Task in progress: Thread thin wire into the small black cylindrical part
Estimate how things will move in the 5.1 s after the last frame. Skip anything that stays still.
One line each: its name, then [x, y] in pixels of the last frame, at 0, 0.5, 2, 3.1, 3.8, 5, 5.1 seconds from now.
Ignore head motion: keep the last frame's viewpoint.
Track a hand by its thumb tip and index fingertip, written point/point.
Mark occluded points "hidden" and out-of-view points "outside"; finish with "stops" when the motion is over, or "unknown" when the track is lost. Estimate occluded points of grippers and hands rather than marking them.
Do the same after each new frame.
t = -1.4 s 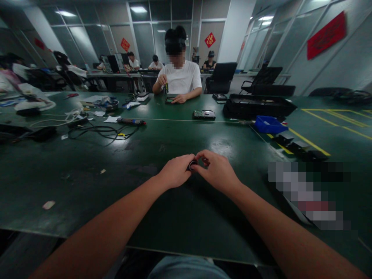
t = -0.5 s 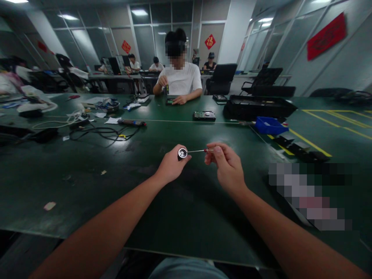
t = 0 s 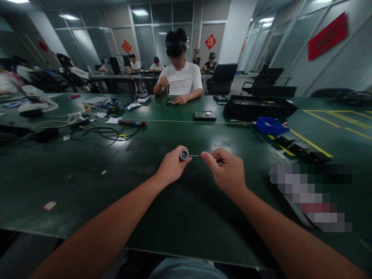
right hand: [203, 153]/[207, 161] [205, 156]/[200, 155] [201, 155]/[207, 161] [205, 155]/[200, 152] [216, 146]/[211, 148] [205, 155]/[202, 153] [206, 154]/[204, 149]

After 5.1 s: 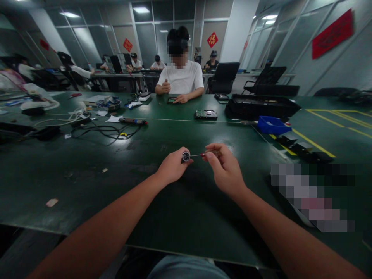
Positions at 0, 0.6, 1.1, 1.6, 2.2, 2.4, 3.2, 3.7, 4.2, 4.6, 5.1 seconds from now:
thin red-handled screwdriver: [204, 154] [209, 151] [206, 156] [204, 154] [210, 150] [208, 151] [204, 157] [208, 152] [214, 150] [211, 154] [206, 157]
small round connector insert: [186, 157] [187, 156] [186, 157] [185, 156] [188, 156] [187, 156] [186, 157] [188, 158] [188, 157] [190, 161] [189, 181]
right hand: [208, 153]/[206, 148] [216, 145]/[212, 147] [203, 154]/[208, 159] [207, 152]/[205, 148] [216, 144]/[211, 146] [213, 147]/[209, 147] [205, 157]/[205, 158] [215, 144]/[210, 148] [220, 143]/[216, 146] [216, 146]/[213, 150] [207, 159]/[202, 159]

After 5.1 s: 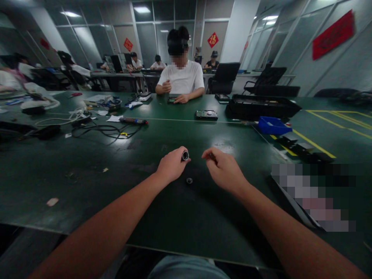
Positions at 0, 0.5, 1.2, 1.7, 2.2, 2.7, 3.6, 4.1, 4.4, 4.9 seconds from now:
small black cylinder with silver rim: [185, 156] [185, 156] [190, 160] [193, 163] [189, 158] [187, 157] stops
small round connector insert: [189, 181] [191, 173] [194, 161] [194, 164] [190, 158] [188, 156] stops
left hand: [189, 160]/[187, 156] [189, 160]/[187, 157] [193, 164]/[195, 161] [196, 167]/[199, 164] [197, 162]/[195, 159] [195, 161]/[192, 158] stops
right hand: [207, 159]/[203, 159] [194, 183]/[191, 182] [198, 163]/[195, 161] [198, 162]/[198, 158] [205, 155]/[199, 156] [220, 149]/[214, 145] [205, 155]/[215, 164] [204, 159]/[200, 158] [206, 158]/[200, 153] [209, 153]/[207, 146]

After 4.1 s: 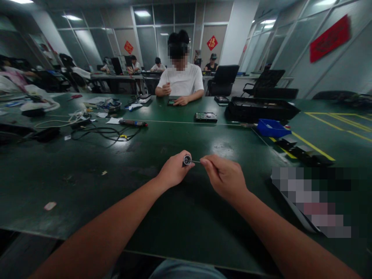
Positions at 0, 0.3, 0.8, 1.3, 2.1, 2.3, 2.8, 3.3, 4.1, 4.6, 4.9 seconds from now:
thin red-handled screwdriver: [201, 162] [201, 161] [203, 160] [205, 157] [214, 152] [210, 155] [206, 160] [205, 158] [208, 155] [205, 161] [204, 160]
right hand: [203, 162]/[199, 161] [206, 161]/[199, 157] [208, 157]/[206, 149] [211, 155]/[207, 152] [223, 144]/[217, 148] [218, 147]/[212, 150] [203, 156]/[212, 165] [209, 154]/[206, 152] [215, 150]/[211, 151] [202, 159]/[213, 167] [201, 162]/[204, 160]

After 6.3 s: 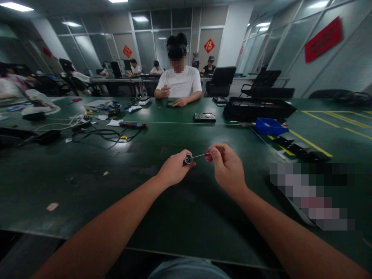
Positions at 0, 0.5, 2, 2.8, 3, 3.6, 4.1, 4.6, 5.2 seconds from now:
thin red-handled screwdriver: [208, 153] [204, 157] [210, 153] [213, 153] [212, 154] [209, 159] [206, 162] [206, 161] [207, 157]
small round connector insert: [188, 159] [187, 159] [188, 161] [196, 173] [196, 173] [192, 164] [193, 163] [191, 162] [189, 160]
left hand: [195, 163]/[191, 161] [194, 163]/[191, 160] [192, 164]/[190, 161] [191, 161]/[189, 157] [191, 161]/[189, 159] [191, 163]/[190, 160] [195, 168]/[197, 166] [194, 168]/[198, 165] [196, 165]/[194, 162]
right hand: [212, 148]/[209, 150] [205, 155]/[204, 155] [218, 146]/[212, 148] [209, 153]/[206, 153] [202, 165]/[202, 167] [195, 166]/[195, 167] [196, 162]/[198, 160] [196, 162]/[198, 160] [202, 156]/[197, 157]

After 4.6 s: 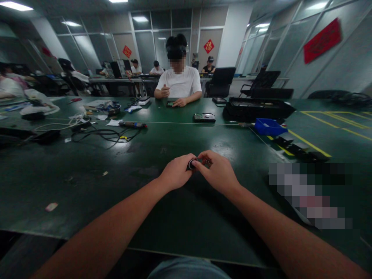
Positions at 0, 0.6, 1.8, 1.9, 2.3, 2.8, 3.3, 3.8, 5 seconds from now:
small black cylinder with silver rim: [191, 164] [188, 161] stops
thin red-handled screwdriver: [206, 161] [207, 157] [204, 155] [203, 156] [204, 159] [203, 157] [208, 152] [208, 153] [204, 159]
left hand: [194, 168]/[197, 165] [195, 165]/[194, 162] [193, 163]/[190, 160] stops
right hand: [196, 162]/[197, 160] [201, 157]/[197, 157] [207, 151]/[206, 152] [205, 153]/[210, 158] [201, 156]/[212, 164] [203, 161]/[200, 158] [216, 144]/[210, 149] [213, 147]/[208, 149] [200, 160]/[201, 158]

